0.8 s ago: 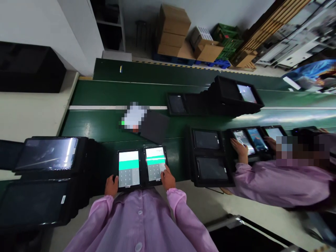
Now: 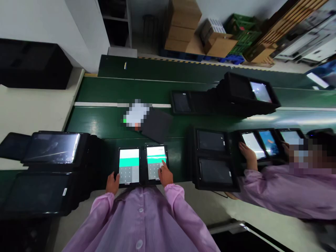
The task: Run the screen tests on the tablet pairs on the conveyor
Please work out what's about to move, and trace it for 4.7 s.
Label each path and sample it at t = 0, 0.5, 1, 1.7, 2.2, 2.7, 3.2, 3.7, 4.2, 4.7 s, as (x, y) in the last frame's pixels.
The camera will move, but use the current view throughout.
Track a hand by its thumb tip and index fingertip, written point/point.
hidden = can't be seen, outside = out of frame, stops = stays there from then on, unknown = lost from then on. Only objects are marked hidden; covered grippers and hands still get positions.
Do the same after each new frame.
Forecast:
left hand: (118, 174)/(114, 171) (118, 174)/(114, 172) (124, 176)/(125, 178) (133, 174)/(134, 175) (122, 181)/(123, 183) (123, 183)/(124, 186) (120, 185)/(120, 188) (121, 183)/(121, 186) stops
right hand: (160, 168)/(160, 172) (159, 166)/(159, 170) (149, 174)/(149, 177) (137, 172)/(138, 174) (132, 178)/(133, 180) (135, 174)/(136, 176) (134, 173)/(135, 175) (161, 171)/(160, 175) (161, 166)/(161, 169) (159, 157)/(160, 160)

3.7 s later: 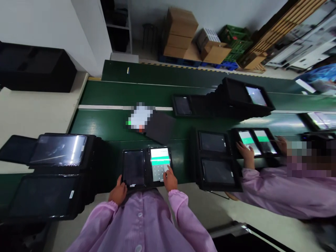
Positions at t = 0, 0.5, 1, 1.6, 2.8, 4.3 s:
left hand: (125, 185)/(125, 188) (126, 184)/(125, 188) (126, 184)/(126, 188) (126, 184)/(126, 188) (126, 184)/(126, 188) (154, 176)/(153, 179)
right hand: (165, 172)/(164, 176) (165, 167)/(165, 171) (163, 159)/(164, 162) (168, 164)/(168, 168) (167, 174)/(167, 178) (165, 176)/(164, 180)

